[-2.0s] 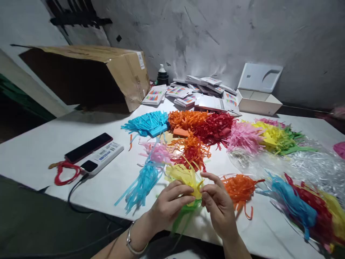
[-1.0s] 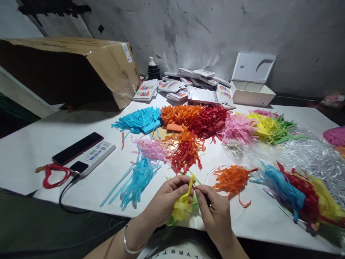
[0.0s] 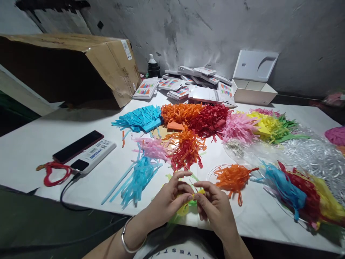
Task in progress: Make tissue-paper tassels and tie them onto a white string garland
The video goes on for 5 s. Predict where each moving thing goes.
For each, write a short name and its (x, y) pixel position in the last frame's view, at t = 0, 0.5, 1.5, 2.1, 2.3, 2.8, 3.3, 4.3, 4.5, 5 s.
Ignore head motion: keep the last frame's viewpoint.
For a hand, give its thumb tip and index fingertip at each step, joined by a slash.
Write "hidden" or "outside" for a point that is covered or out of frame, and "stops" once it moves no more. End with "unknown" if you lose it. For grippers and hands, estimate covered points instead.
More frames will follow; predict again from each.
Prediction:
yellow tissue tassel: (186, 201) (188, 176) stops
pink tissue tassel: (154, 148) (154, 148) (190, 187) (184, 184) (183, 183) (186, 178) (185, 199) (181, 209) stops
white garland string: (196, 189) (206, 192) (207, 179) (204, 180) (204, 180) (203, 180) (198, 186) (196, 191) (197, 189) (197, 188)
left hand: (191, 194)/(192, 175) (178, 167)/(183, 167) (183, 192)/(194, 192) unknown
right hand: (196, 192)/(193, 189) (209, 183)/(206, 187) (211, 187)/(207, 194) (207, 184)/(203, 189) (206, 184)/(203, 187) (207, 183)/(202, 184) (202, 193)/(196, 193) (198, 198)/(191, 198) (200, 196)/(194, 198) (201, 195)/(194, 197)

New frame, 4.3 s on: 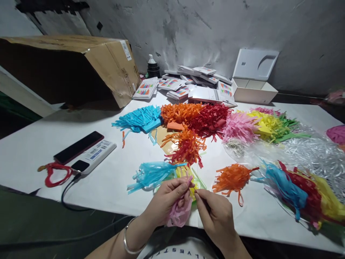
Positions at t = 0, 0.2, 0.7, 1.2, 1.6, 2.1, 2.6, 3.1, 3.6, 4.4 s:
pink tissue tassel: (181, 209) (180, 209) (181, 208) (181, 208) (182, 208) (181, 209) (188, 203) (199, 207) stops
red tissue tassel: (187, 150) (187, 150) (187, 150) (187, 150) (187, 150) (187, 150) (187, 150) (187, 150) (190, 147) (181, 167)
white garland string: (196, 191) (197, 189) (196, 188) (198, 189) (195, 195) (194, 194) (196, 190) (200, 185) (205, 178) (196, 173)
left hand: (191, 183)/(193, 188) (190, 182)/(192, 189) (190, 182)/(192, 189) (190, 182)/(192, 190) (195, 192)/(193, 204) (194, 194)/(194, 205) (193, 188)/(199, 190) (195, 178)/(202, 178) (182, 143)/(190, 143) (192, 176)/(197, 167)
right hand: (198, 198)/(191, 198) (200, 196)/(193, 198) (201, 195)/(194, 197) (201, 196)/(196, 201) (198, 196)/(194, 205) (196, 193)/(195, 194) (194, 192)/(189, 197) (202, 188)/(197, 187) (205, 182)/(201, 189) (203, 176)/(196, 176)

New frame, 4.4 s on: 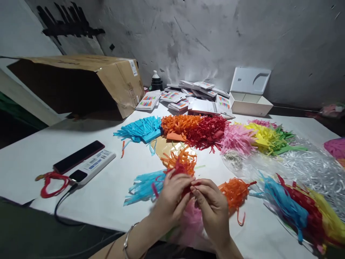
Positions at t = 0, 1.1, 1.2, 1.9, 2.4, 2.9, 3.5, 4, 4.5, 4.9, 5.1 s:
red tissue tassel: (178, 180) (186, 198) (186, 198) (184, 197) (179, 197) (177, 199) (205, 182) stops
blue tissue tassel: (147, 186) (147, 186) (147, 186) (147, 186) (147, 186) (160, 191) (179, 197) (180, 218) (180, 215) (174, 204) (174, 201)
white garland string: (192, 187) (198, 193) (198, 194) (197, 200) (210, 197) hidden hidden (198, 197) (196, 200) stops
left hand: (188, 190)/(193, 181) (188, 192)/(191, 189) (189, 193)/(192, 191) (191, 200)/(197, 202) (198, 218)/(206, 214) unknown
right hand: (199, 190)/(192, 190) (201, 199)/(194, 193) (201, 200)/(193, 194) (197, 200)/(195, 204) (214, 189)/(211, 190) (193, 198)/(191, 205) (197, 204)/(191, 204) (202, 201)/(197, 200) (200, 210)/(194, 210) (201, 210)/(195, 210) (200, 209)/(195, 213)

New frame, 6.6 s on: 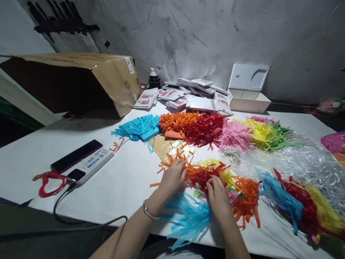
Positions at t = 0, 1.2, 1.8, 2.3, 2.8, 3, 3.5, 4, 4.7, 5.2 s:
yellow tissue tassel: (224, 173) (224, 173) (224, 173) (224, 173) (224, 173) (224, 173) (224, 166) (255, 169) stops
blue tissue tassel: (189, 216) (189, 216) (189, 216) (189, 216) (189, 216) (189, 216) (223, 205) (258, 212) stops
orange tissue tassel: (181, 168) (184, 197) (183, 203) (184, 203) (185, 207) (185, 208) (222, 186) (252, 191) stops
white garland string: hidden (200, 187) (198, 192) (195, 197) (192, 200) (192, 197) (178, 168) (174, 174) (180, 160) (194, 168)
left hand: (184, 169)/(188, 167) (187, 184)/(189, 190) (187, 188)/(188, 195) (188, 196)/(189, 206) (191, 201)/(193, 208) (193, 200)/(199, 197) (144, 153)/(145, 157) (151, 152)/(151, 156) (124, 147)/(127, 148) (182, 185)/(183, 169)
right hand: (208, 182)/(206, 187) (203, 192)/(198, 191) (200, 196)/(195, 198) (199, 197)/(195, 201) (193, 199)/(192, 194) (192, 200)/(189, 205) (245, 179)/(241, 178) (201, 181)/(199, 165) (264, 171)/(264, 176) (207, 189)/(203, 193)

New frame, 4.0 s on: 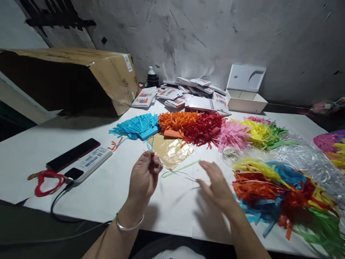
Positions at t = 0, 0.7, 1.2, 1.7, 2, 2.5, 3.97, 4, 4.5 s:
yellow tissue tassel: (253, 168) (253, 168) (253, 168) (253, 168) (253, 168) (253, 165) hidden hidden (175, 131)
blue tissue tassel: (261, 212) (261, 212) (261, 212) (261, 212) (261, 212) (276, 211) (145, 151) (146, 152) (135, 169)
orange tissue tassel: (252, 187) (252, 187) (252, 187) (252, 187) (252, 187) (245, 188) hidden hidden hidden
orange tissue tassel: hidden hidden hidden hidden hidden hidden (163, 138) (163, 139) (162, 148)
multicoloured tassel bunch: (299, 198) (299, 198) (299, 198) (299, 198) (299, 198) (300, 206) (177, 141) (177, 142) (175, 143)
white garland string: (175, 172) (180, 158) (194, 166) (202, 172) (198, 195) (221, 207) (227, 169) (227, 169) (192, 159)
left hand: (152, 150)/(152, 154) (124, 146)/(127, 147) (183, 183)/(183, 167) unknown
right hand: (201, 178)/(199, 164) (261, 169)/(261, 174) (207, 187)/(203, 190) (238, 190)/(231, 192) (207, 203)/(205, 203) (241, 224)/(235, 210) (277, 182)/(271, 181) (273, 182)/(270, 179) (194, 163)/(194, 148)

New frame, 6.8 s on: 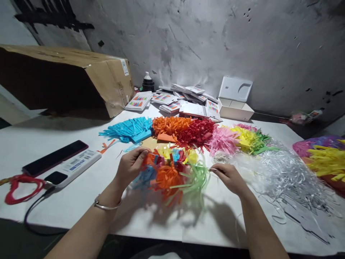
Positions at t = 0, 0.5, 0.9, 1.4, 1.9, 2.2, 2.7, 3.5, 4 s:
yellow tissue tassel: (165, 153) (172, 155) (174, 158) (178, 166) (188, 162) stops
pink tissue tassel: hidden (167, 176) (190, 177) hidden hidden hidden hidden hidden hidden
red tissue tassel: (161, 162) (162, 159) (161, 165) (167, 171) (173, 169) stops
blue tissue tassel: (144, 176) (153, 181) (152, 183) (154, 194) (160, 189) stops
orange tissue tassel: (148, 160) (152, 163) (151, 167) (151, 175) (157, 173) stops
orange tissue tassel: (169, 181) (178, 187) (169, 199) (168, 205) (170, 198) stops
multicoloured tassel bunch: (189, 165) (194, 166) (193, 163) (195, 168) (202, 170) (204, 171) stops
white garland string: (208, 170) (211, 170) (218, 171) (215, 185) (220, 191) (219, 187) (213, 191) (211, 195) (210, 191)
left hand: (147, 152)/(150, 154) (152, 159)/(156, 159) (157, 159)/(159, 159) (211, 193)/(215, 190) (210, 189)/(211, 195) (212, 191)/(211, 198) (212, 193)/(211, 199) (211, 196)/(210, 202) (208, 194)/(209, 198)
right hand: (214, 172)/(211, 175) (225, 173)/(218, 174) (230, 173)/(223, 172) (223, 186)/(216, 185) (234, 190)/(226, 191) (230, 187)/(226, 184) (218, 199)/(214, 192) (212, 196)/(213, 201) (213, 194)/(212, 198)

